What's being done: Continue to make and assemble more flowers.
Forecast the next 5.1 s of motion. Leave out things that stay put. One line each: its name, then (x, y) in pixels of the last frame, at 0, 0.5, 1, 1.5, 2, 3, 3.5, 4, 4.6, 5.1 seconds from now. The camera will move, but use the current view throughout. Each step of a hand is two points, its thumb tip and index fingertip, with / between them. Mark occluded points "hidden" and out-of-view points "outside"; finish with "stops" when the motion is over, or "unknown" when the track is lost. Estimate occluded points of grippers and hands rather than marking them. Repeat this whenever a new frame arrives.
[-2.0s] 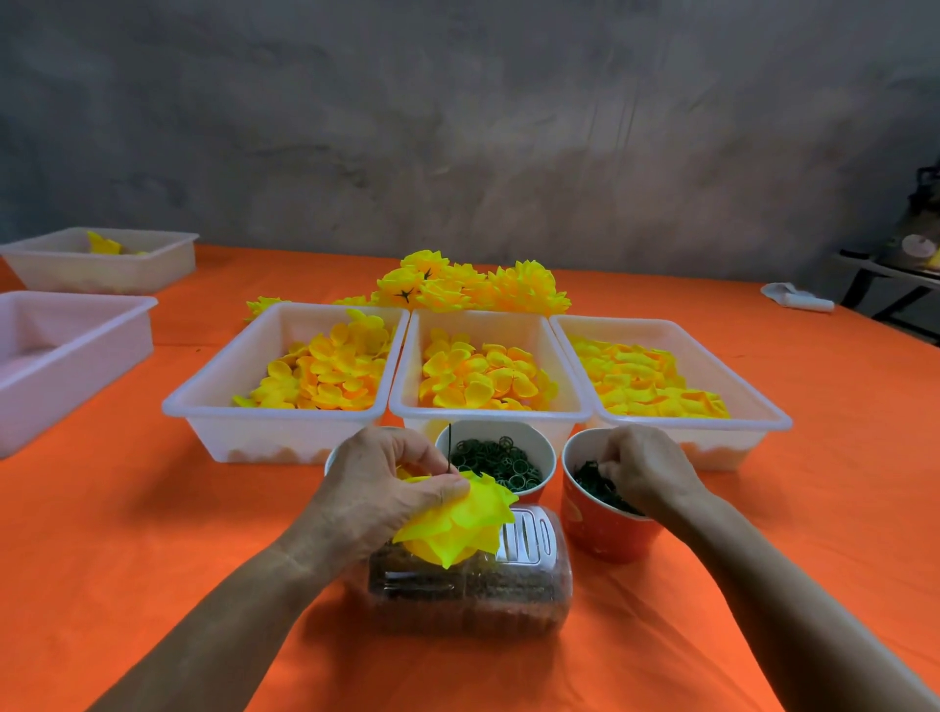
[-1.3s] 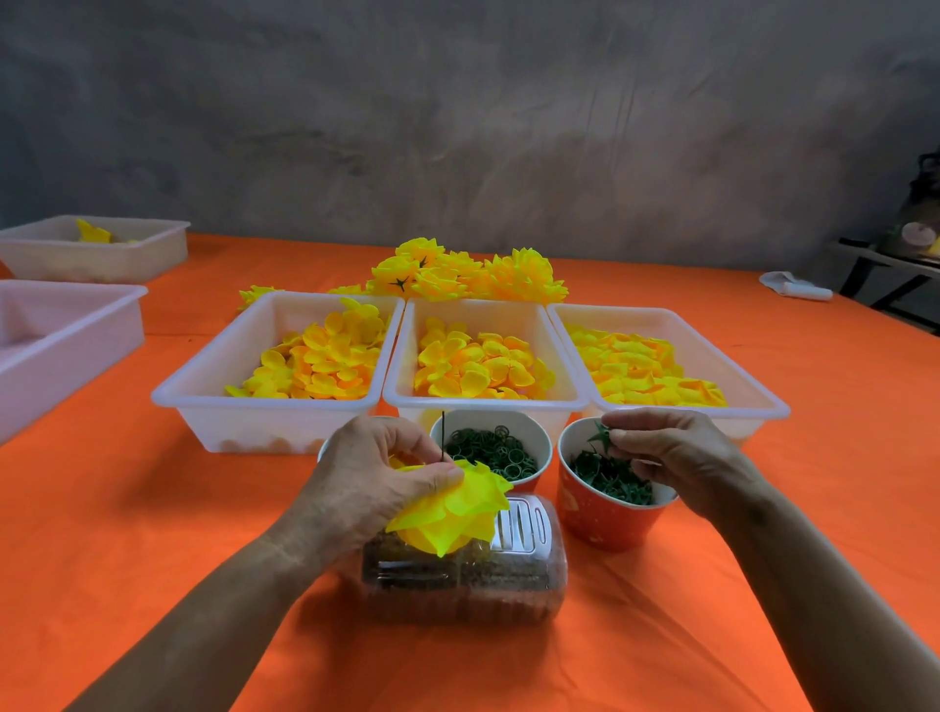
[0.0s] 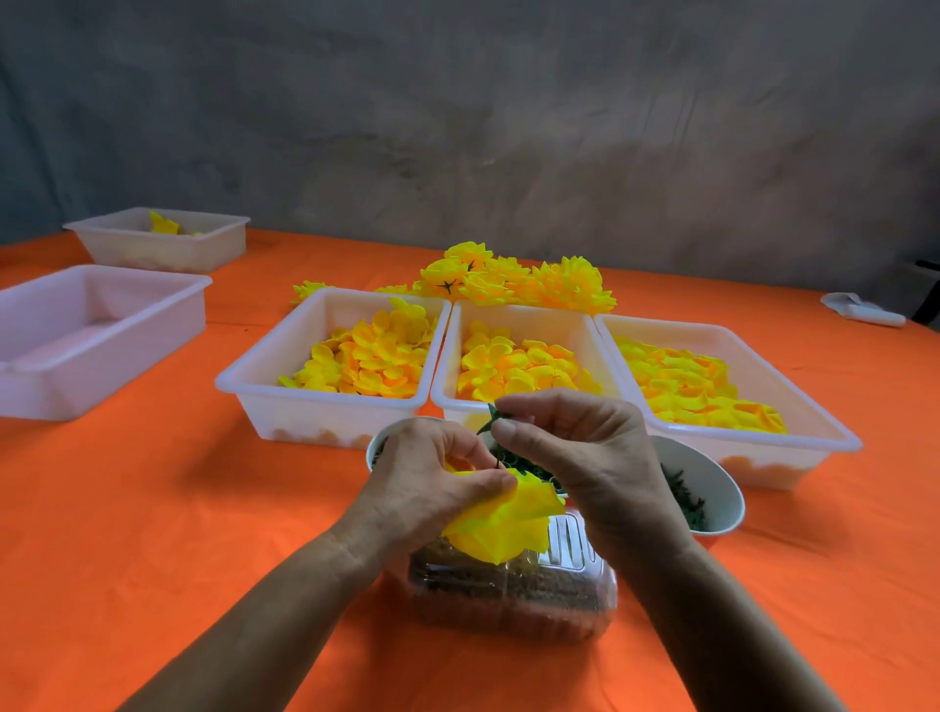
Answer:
yellow artificial rose: (504, 518) (501, 517) (498, 522) (493, 520) (494, 517) (496, 520) (496, 520) (488, 520) (490, 522) (473, 510)
green star-shaped plastic calyx: (492, 417) (492, 421) (495, 450) (494, 471) (496, 472) (495, 484) (494, 486) (490, 486) (493, 489) (499, 478)
left hand: (517, 476)/(500, 477) (519, 475)/(501, 477) (517, 471)/(503, 478) (489, 481)/(488, 461) (492, 469)/(497, 456) (486, 479)/(492, 470) (490, 486)/(495, 472) (506, 465)/(500, 454) (511, 449)/(504, 455) (510, 443)/(502, 446)
right hand: (498, 433)/(493, 407) (508, 431)/(494, 410) (490, 470)/(491, 445) (487, 475)/(486, 463) (487, 477)/(491, 465) (503, 480)/(494, 472) (490, 489)/(500, 486) (485, 490)/(486, 479) (483, 484)/(497, 488) (465, 472)/(489, 484)

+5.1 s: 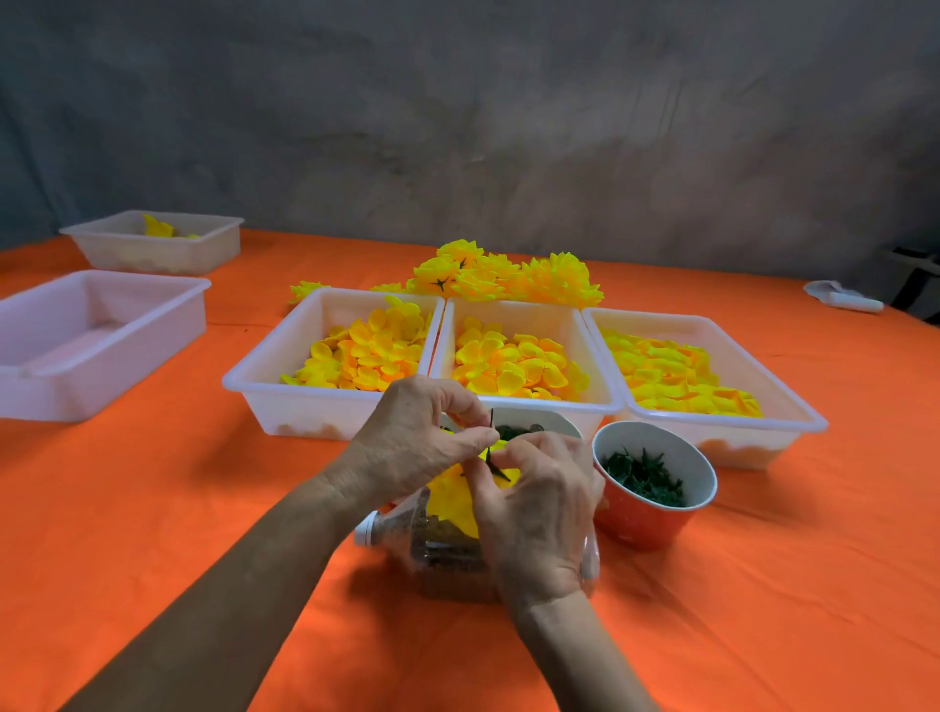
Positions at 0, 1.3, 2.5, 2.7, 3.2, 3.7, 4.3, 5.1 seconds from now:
yellow artificial rose: (467, 492) (485, 497) (479, 495) (477, 486) (484, 400) (575, 360) (560, 358) (543, 353)
green star-shaped plastic calyx: (491, 462) (482, 466) (480, 469) (482, 464) (492, 384) hidden hidden hidden
left hand: (500, 431)/(492, 434) (497, 434)/(492, 438) (502, 433)/(494, 436) (477, 404)/(476, 412) (438, 468)/(454, 451) (490, 471)/(502, 450) (535, 329)/(524, 332) (501, 316)/(492, 345)
right hand: (460, 458)/(481, 468) (472, 472)/(468, 460) (472, 465)/(478, 456) (475, 456)/(479, 451) (491, 367)/(491, 372) (569, 366)/(560, 367) (559, 367)/(531, 356) (525, 382)/(527, 363)

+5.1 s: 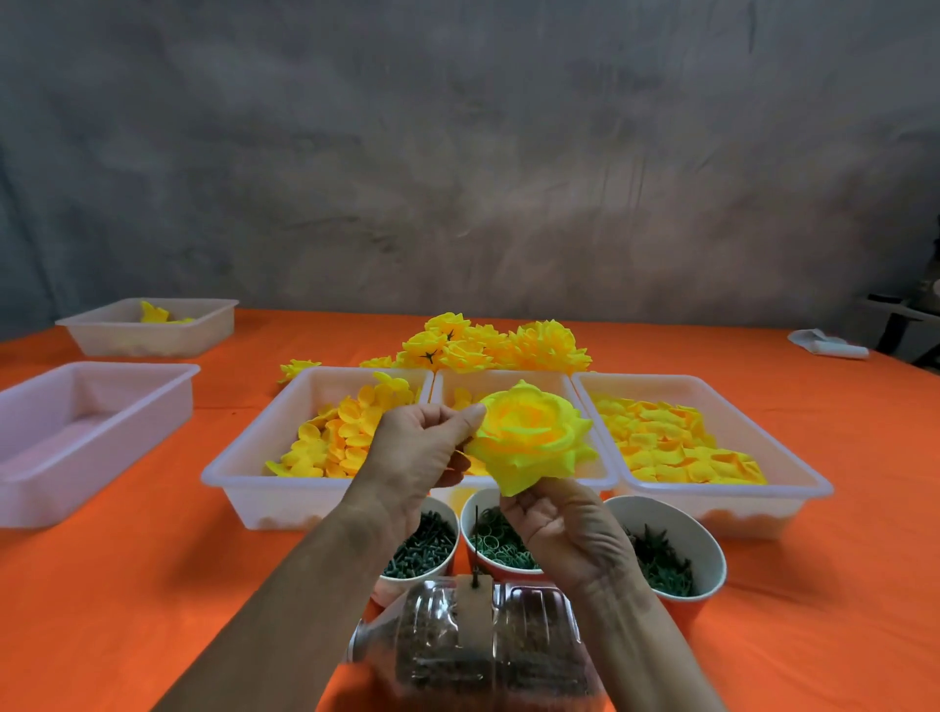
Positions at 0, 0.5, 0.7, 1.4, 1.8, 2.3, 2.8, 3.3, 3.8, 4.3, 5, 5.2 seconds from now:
yellow artificial rose: (527, 436) (509, 445) (520, 445) (508, 437) (511, 446) (507, 444) (514, 430) (508, 452) (514, 454) (523, 436) (517, 443) (519, 444)
green star-shaped plastic calyx: hidden hidden hidden hidden hidden hidden hidden hidden hidden (523, 452) (511, 464) (505, 469)
left hand: (482, 401)/(474, 431) (472, 395)/(465, 415) (487, 394)/(471, 419) (467, 390)/(457, 418) (479, 433)/(472, 425) (466, 418)/(472, 406) (475, 390)/(465, 420) (480, 440)/(463, 439) (479, 440)/(465, 448) (510, 411)/(484, 395) (490, 430)/(509, 422) (499, 430)/(499, 423)
right hand: (511, 465)/(513, 445) (490, 471)/(484, 478) (503, 467)/(499, 470) (497, 463)/(496, 461) (495, 475)/(500, 466) (497, 474)/(499, 477) (509, 462)/(510, 461) (496, 475)/(498, 475) (501, 478)/(502, 476) (507, 461)/(515, 467) (497, 477)/(507, 489) (494, 481)/(498, 496)

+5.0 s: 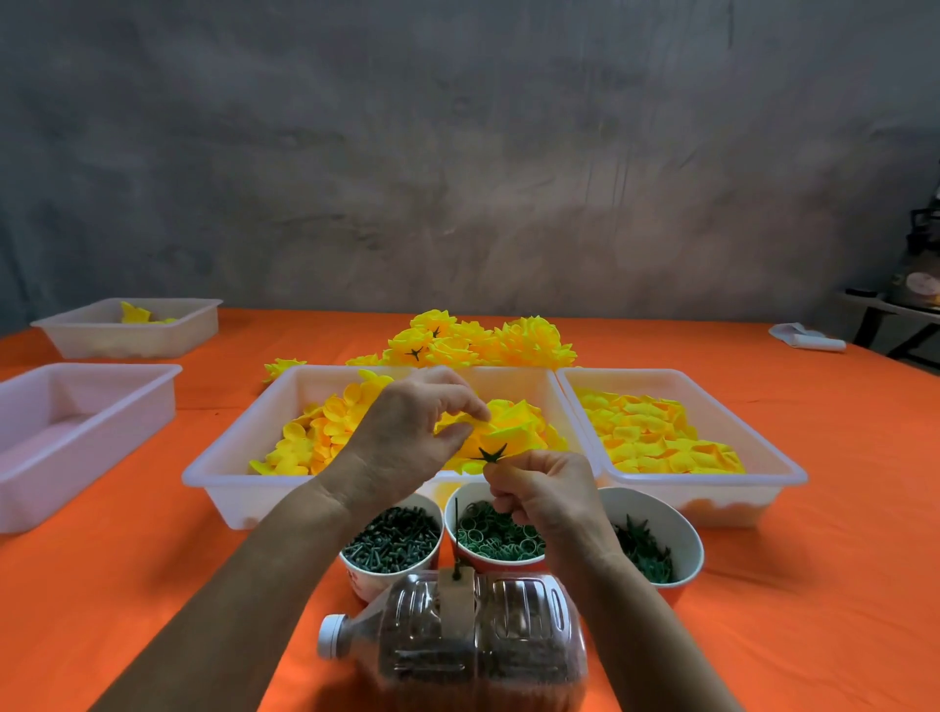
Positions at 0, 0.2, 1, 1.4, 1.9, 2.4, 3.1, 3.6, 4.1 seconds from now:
yellow artificial rose: (498, 436) (500, 437) (488, 422) (492, 414) (484, 388) (464, 371) (488, 305) (398, 298) (391, 308)
green star-shaped plastic calyx: (492, 457) (487, 462) (485, 442) (499, 430) hidden hidden hidden hidden hidden
left hand: (471, 423)/(489, 415) (480, 423)/(480, 416) (452, 402)/(461, 371) (451, 366)/(450, 356) (459, 378)/(451, 380) (446, 362)/(437, 362) (412, 364)/(422, 372) stops
right hand: (479, 469)/(488, 481) (476, 474)/(479, 488) (473, 456)/(484, 460) (483, 438)/(489, 444) (483, 408)/(481, 408) (482, 369)/(486, 377) (502, 320)/(509, 321) (414, 315)/(419, 317) (413, 328)/(413, 329)

